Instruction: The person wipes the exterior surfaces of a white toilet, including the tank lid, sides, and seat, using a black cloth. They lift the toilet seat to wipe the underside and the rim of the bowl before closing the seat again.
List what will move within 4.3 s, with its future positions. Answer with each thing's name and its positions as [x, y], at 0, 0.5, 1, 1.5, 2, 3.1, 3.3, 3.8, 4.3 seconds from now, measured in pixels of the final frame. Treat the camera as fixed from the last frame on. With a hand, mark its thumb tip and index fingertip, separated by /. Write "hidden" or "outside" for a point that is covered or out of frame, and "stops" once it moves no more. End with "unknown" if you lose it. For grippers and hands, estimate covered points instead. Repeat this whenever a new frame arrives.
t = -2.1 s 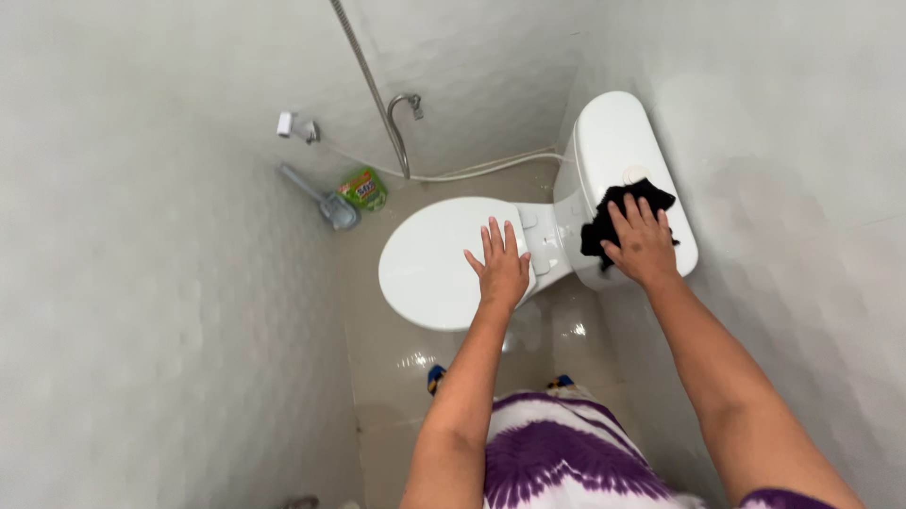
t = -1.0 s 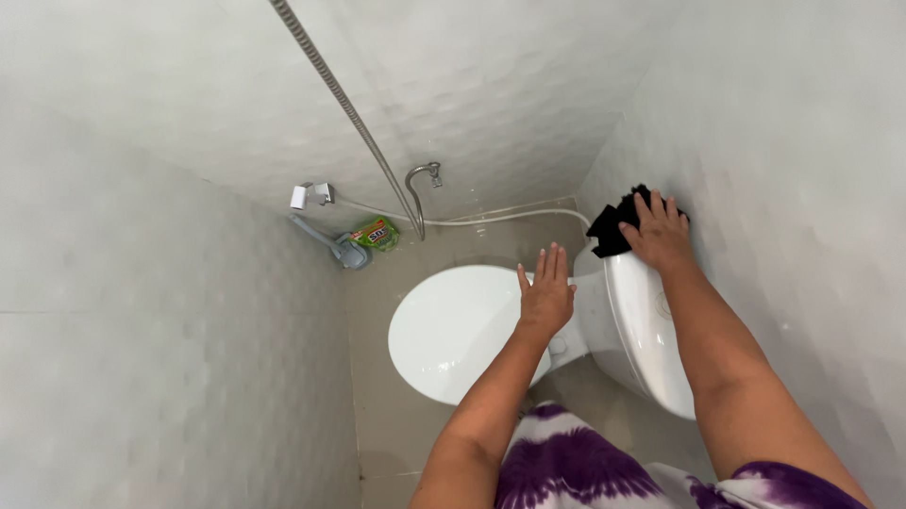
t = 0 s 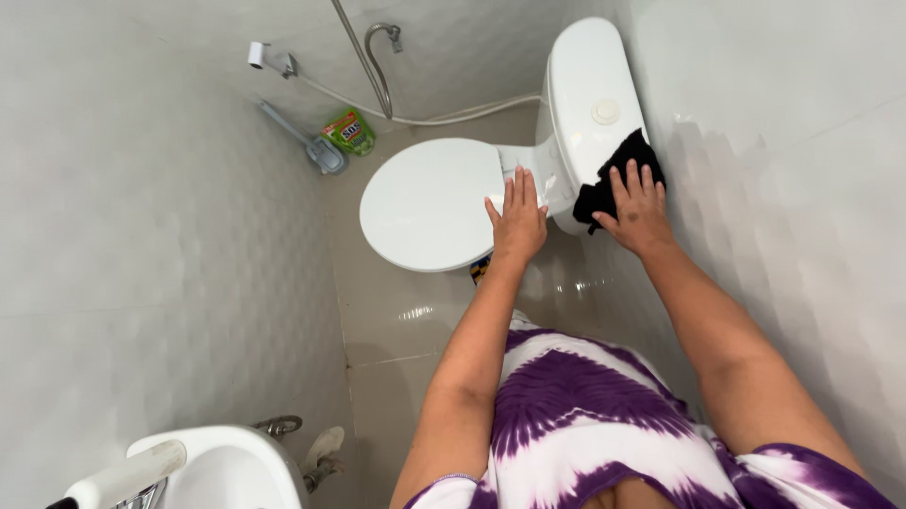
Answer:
black cloth: [620, 182] [576, 120] [581, 71] [610, 134] [607, 167] [589, 78] [600, 110] [615, 176] [577, 129]
left hand: [543, 208]/[526, 172] [518, 163]/[502, 131] [508, 136]/[498, 104] [525, 177]/[515, 144] [539, 198]/[529, 163] [520, 162]/[512, 133] [529, 174]/[521, 143] [546, 207]/[538, 175] [530, 179]/[522, 147]
right hand: [595, 216]/[616, 167] [556, 153]/[555, 108] [555, 85]/[574, 45] [601, 144]/[632, 111] [579, 201]/[592, 153] [572, 94]/[597, 56] [593, 117]/[623, 85] [586, 208]/[613, 158] [558, 163]/[557, 119]

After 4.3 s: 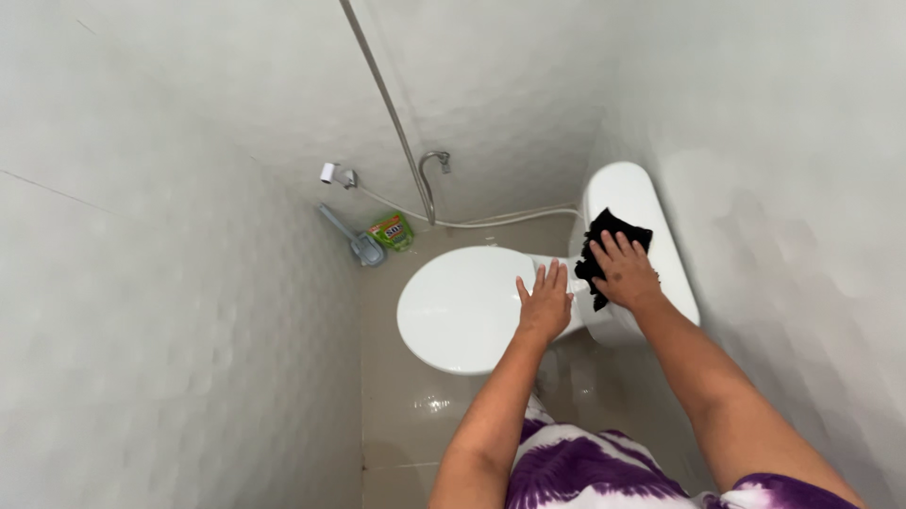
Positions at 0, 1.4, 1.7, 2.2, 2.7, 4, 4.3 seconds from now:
black cloth: [613, 252] [657, 300] [648, 294] [617, 215] [628, 224] [615, 246] [610, 215]
left hand: [569, 297]/[561, 266] [576, 332]/[568, 300] [572, 324]/[563, 293] [551, 278]/[548, 252] [560, 289]/[558, 264] [552, 292]/[547, 268] [539, 265]/[536, 243]
right hand: [595, 281]/[594, 241] [631, 330]/[652, 284] [623, 326]/[632, 280] [588, 236]/[606, 197] [618, 235]/[643, 204] [595, 276]/[598, 233] [585, 240]/[598, 199]

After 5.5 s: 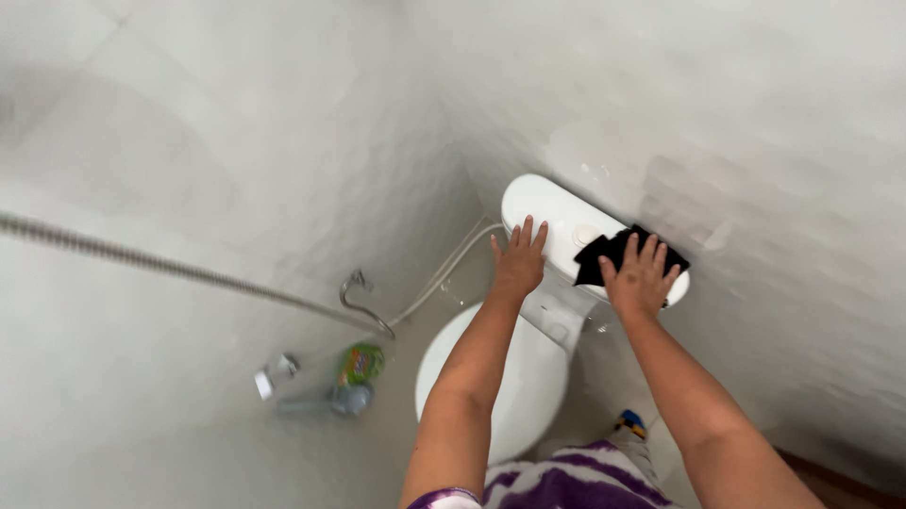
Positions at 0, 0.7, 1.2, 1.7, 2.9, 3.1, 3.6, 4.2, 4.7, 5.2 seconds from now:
black cloth: [628, 260] [605, 248] [620, 258] [648, 278] [649, 289] [611, 263] [640, 284] [586, 243] [547, 212] [546, 227]
left hand: [542, 258]/[544, 224] [547, 258]/[546, 211] [547, 258]/[545, 212] [542, 250]/[551, 215] [545, 254]/[554, 219] [544, 255]/[554, 221] [543, 255]/[556, 220] [581, 249]/[603, 227] [560, 234]/[578, 211] [541, 257]/[568, 241]
right hand: [602, 259]/[636, 235] [590, 247]/[607, 226] [600, 252]/[629, 233] [629, 265]/[664, 261] [629, 276]/[667, 275] [589, 255]/[622, 247] [617, 270]/[655, 264] [643, 276]/[649, 265] [634, 346]/[647, 341] [592, 371]/[630, 376]

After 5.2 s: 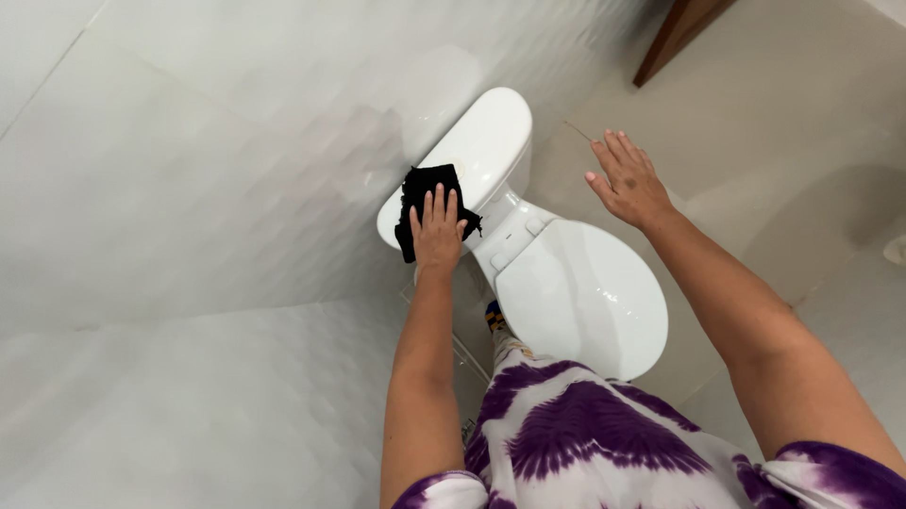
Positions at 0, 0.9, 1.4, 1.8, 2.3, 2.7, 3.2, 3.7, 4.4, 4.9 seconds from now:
black cloth: [435, 211] [464, 149] [417, 218] [435, 211] [480, 150] [460, 155] [416, 221] [438, 209] [473, 174] [436, 208]
left hand: [464, 220]/[453, 190] [486, 145]/[476, 118] [440, 222]/[424, 197] [455, 230]/[460, 195] [508, 157]/[495, 121] [475, 146]/[461, 119] [434, 222]/[415, 198] [460, 228]/[463, 194] [499, 190]/[498, 155] [468, 205]/[441, 182]
right hand: [591, 175]/[596, 144] [584, 152]/[597, 123] [549, 189]/[552, 157] [562, 181]/[568, 147] [557, 169]/[567, 136] [579, 180]/[588, 148] [549, 189]/[550, 155] [563, 179]/[566, 147] [571, 176]/[577, 145] [550, 184]/[547, 152]

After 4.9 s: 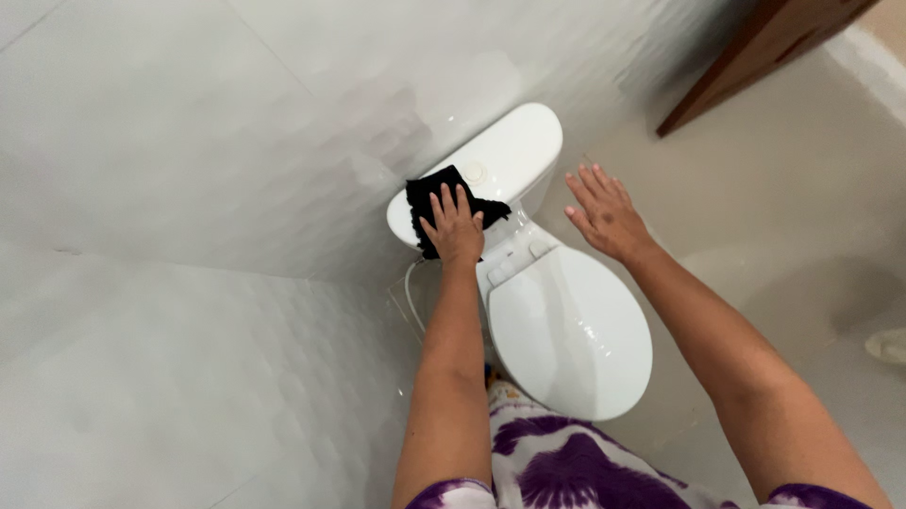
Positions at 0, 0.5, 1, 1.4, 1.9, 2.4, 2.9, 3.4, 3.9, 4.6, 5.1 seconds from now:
black cloth: [449, 211] [460, 206] [450, 208] [447, 205] [464, 198] [491, 194] [503, 167] [518, 156] [533, 138] [527, 157] [438, 223]
left hand: [481, 215]/[459, 186] [494, 205]/[463, 176] [480, 196]/[439, 183] [482, 214]/[457, 183] [489, 183]/[463, 180] [441, 203]/[428, 195] [476, 205]/[438, 192] [478, 206]/[439, 195] [479, 206]/[439, 194] [474, 206]/[439, 192] [406, 285]/[379, 278]
right hand: [568, 210]/[570, 178] [520, 181]/[521, 155] [530, 176]/[519, 153] [525, 170]/[515, 147] [517, 170]/[509, 142] [484, 222]/[473, 188] [484, 168]/[476, 142] [491, 159]/[486, 133] [515, 133]/[512, 105] [542, 195]/[509, 156] [448, 247]/[415, 232]

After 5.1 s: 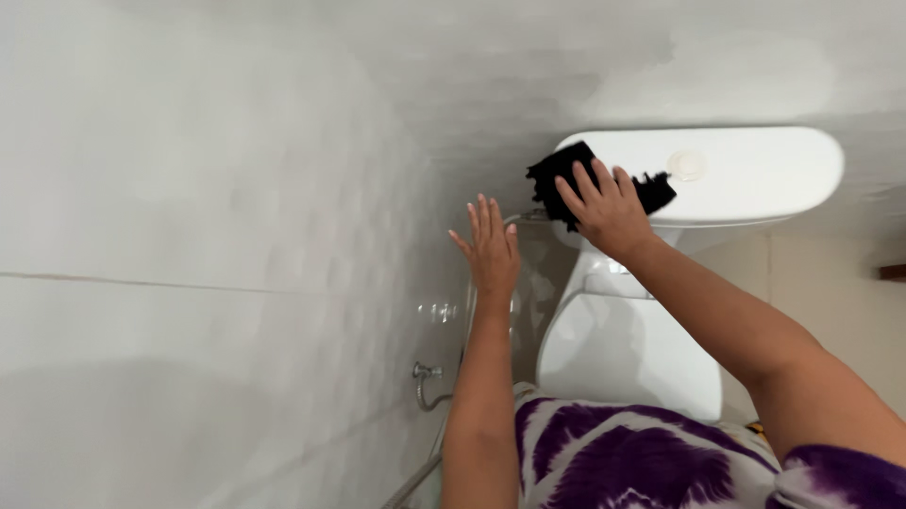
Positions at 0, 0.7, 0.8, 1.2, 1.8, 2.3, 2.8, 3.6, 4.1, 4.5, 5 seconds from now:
black cloth: [590, 188] [613, 214] [656, 216] [716, 206] [567, 182] [675, 194] [703, 195] [640, 200] [746, 176] [737, 190] [738, 200]
left hand: [510, 225]/[490, 200] [535, 240]/[515, 212] [553, 239]/[534, 210] [567, 236]/[549, 208] [492, 249]/[470, 226] [566, 239]/[546, 212] [550, 241]/[531, 215] [571, 221]/[557, 191] [647, 220]/[654, 191] stops
right hand: [579, 219]/[562, 180] [618, 228]/[581, 216] [671, 229]/[625, 221] [728, 223]/[679, 211] [543, 181]/[534, 162] [667, 231]/[653, 186] [688, 238]/[672, 190] [623, 236]/[617, 185] [739, 165]/[785, 137] [754, 184]/[798, 184] [743, 189]/[788, 194]

